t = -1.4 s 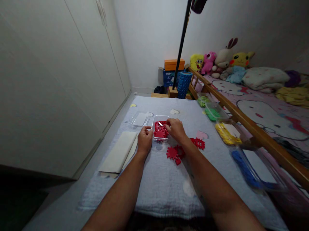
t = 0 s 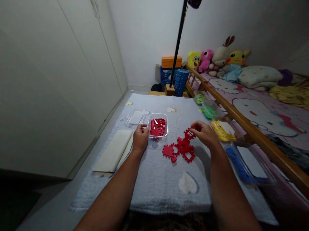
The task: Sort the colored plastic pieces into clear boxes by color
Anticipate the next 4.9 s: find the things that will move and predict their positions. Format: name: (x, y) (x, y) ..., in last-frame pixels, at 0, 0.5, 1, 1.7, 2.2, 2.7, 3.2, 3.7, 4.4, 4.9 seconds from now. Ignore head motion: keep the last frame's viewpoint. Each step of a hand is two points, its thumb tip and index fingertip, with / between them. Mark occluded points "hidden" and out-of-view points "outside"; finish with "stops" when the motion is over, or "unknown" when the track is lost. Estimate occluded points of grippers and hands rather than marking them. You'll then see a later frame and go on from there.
red square frame piece: (190, 134) (161, 123) hidden hidden hidden hidden hidden hidden hidden hidden
small red block: hidden hidden hidden (188, 132) (165, 121) hidden hidden hidden hidden hidden
red toothed piece: hidden hidden hidden hidden hidden hidden (180, 143) (164, 121) hidden hidden
right hand: (189, 130)/(191, 130) (165, 120)/(162, 119) (174, 125)/(174, 126) (186, 136)/(185, 135) (165, 124)/(162, 120) (181, 134)/(179, 131) (180, 142)/(178, 141) (168, 120)/(164, 119) (186, 135)/(183, 132) (183, 136)/(181, 134)

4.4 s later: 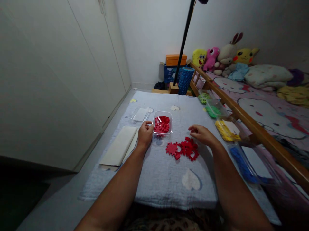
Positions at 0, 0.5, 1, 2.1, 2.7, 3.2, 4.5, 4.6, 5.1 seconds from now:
solid red gear: (171, 149) (171, 149) (171, 149) (171, 149) (171, 147) (176, 140) (165, 123) stops
small red piece: hidden (188, 132) (166, 118) hidden hidden hidden hidden hidden hidden
right hand: (190, 133)/(187, 130) (187, 134)/(185, 132) (167, 119)/(165, 118) (185, 144)/(182, 138) (169, 153)/(168, 143) (174, 144)/(174, 136) (163, 124)/(165, 120) (165, 123)/(166, 119) (191, 131)/(189, 128)

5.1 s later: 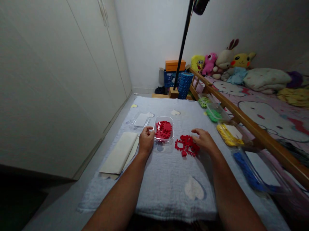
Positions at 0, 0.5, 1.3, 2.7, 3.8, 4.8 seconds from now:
right hand: (192, 136)/(190, 132) (192, 137)/(190, 136) (174, 128)/(171, 126) (165, 120)/(165, 119) (181, 131)/(180, 129) (179, 147)/(177, 138)

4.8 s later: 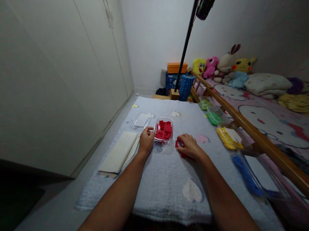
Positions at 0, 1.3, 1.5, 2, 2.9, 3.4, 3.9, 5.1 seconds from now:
red ring gear: (179, 144) (162, 128) hidden hidden hidden hidden hidden hidden
red rod: hidden hidden hidden (189, 143) (178, 132) hidden hidden hidden
right hand: (178, 149)/(176, 140) (163, 121)/(163, 119) (165, 125)/(165, 122) (181, 131)/(179, 127) (180, 135)/(177, 134) (184, 134)/(183, 134) (190, 156)/(188, 145) (173, 128)/(174, 126)

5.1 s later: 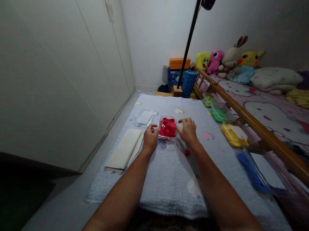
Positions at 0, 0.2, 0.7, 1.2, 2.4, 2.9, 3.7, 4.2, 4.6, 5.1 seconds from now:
small red cube: (187, 153) (187, 153) (187, 153) (187, 153) (187, 153) (187, 153) (187, 153) (187, 151) (178, 131) hidden
red rod: hidden (191, 143) (190, 142) (174, 123) hidden hidden hidden hidden hidden hidden
small red cube: hidden (200, 148) (193, 138) (174, 120) hidden hidden hidden hidden hidden hidden
right hand: (177, 125)/(178, 123) (193, 134)/(192, 132) (191, 141)/(190, 138) (174, 121)/(173, 119) (175, 124)/(173, 122) (174, 121)/(171, 120) (169, 130)/(166, 131) (189, 155)/(186, 152) (178, 135)/(174, 134) (175, 129)/(172, 126)

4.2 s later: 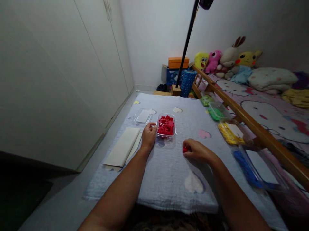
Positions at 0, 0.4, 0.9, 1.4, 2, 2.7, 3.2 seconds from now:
clear plastic lid with white label: (143, 116) (143, 116) (143, 116) (143, 116) (145, 115) (160, 106) (170, 120)
small red cube: (185, 149) (176, 130) hidden hidden hidden hidden hidden
left hand: (156, 126)/(156, 126) (156, 125)/(156, 125) (157, 125)/(156, 125) (153, 125)/(153, 122) (146, 123)/(148, 124) (156, 118)/(153, 121) unknown
right hand: (186, 152)/(184, 150) (176, 133)/(172, 132) (173, 128)/(170, 124) (177, 130)/(177, 126) (178, 131)/(178, 127) (181, 128)/(181, 125) (179, 129)/(180, 122)

